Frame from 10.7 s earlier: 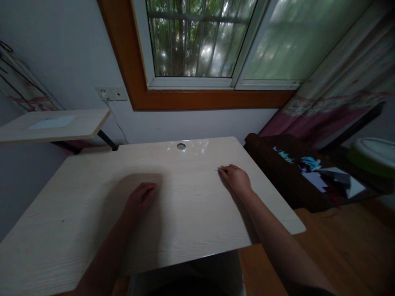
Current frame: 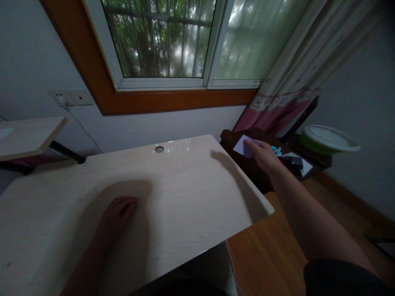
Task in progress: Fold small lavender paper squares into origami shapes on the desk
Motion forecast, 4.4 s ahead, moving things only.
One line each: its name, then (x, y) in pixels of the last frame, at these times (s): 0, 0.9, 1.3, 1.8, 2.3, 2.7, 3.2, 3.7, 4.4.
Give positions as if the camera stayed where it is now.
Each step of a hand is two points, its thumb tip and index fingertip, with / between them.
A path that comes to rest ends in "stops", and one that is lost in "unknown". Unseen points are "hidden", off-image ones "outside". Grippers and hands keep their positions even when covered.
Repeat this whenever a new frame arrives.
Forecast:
stack of lavender paper squares: (244, 146) (153, 207) (147, 205) (140, 202) (141, 202) (141, 203) (142, 202) (144, 200) (145, 200)
right hand: (246, 141)/(243, 144) (147, 203)/(152, 208) (147, 197)/(151, 211) (149, 200)/(149, 197) (147, 201)/(149, 198) (149, 201)/(148, 192) (144, 205)/(143, 204) (140, 206)/(142, 204) (136, 216)/(141, 205)

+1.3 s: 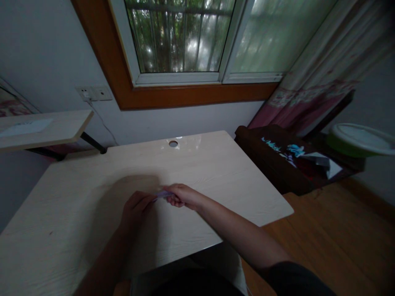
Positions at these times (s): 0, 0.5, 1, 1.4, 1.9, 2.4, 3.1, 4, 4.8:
stack of lavender paper squares: (164, 194) (157, 191) (158, 191) (159, 192) (159, 191) (161, 189) (162, 190) (162, 192) (250, 145)
left hand: (153, 201)/(156, 199) (151, 194)/(148, 202) (148, 195)/(148, 201) (150, 196)/(150, 200) (153, 196)/(152, 196) (152, 195)/(155, 197) (154, 196)/(155, 196) (155, 196)/(154, 196) (150, 193)/(150, 197)
right hand: (164, 186)/(168, 200) (166, 189)/(165, 187) (165, 190)/(165, 188) (166, 191)/(164, 183) (161, 193)/(160, 193) (158, 194)/(159, 193) (155, 203)/(158, 193) (158, 199)/(158, 195) (257, 149)/(256, 150)

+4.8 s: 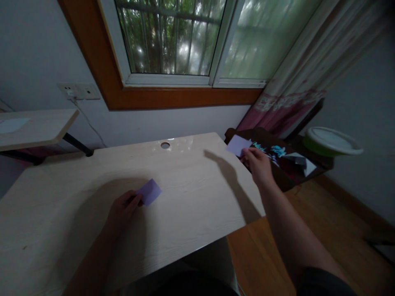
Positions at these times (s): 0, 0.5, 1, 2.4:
stack of lavender paper squares: (238, 146) (286, 159) hidden hidden
lavender paper square: (149, 192) (149, 192) (149, 192) (76, 212)
left hand: (141, 196)/(141, 201) (142, 196)/(141, 200) (139, 194)/(141, 200) (66, 206)/(63, 194)
right hand: (245, 151)/(244, 152) (292, 163)/(294, 167) (289, 156)/(283, 160) (186, 184)/(184, 185)

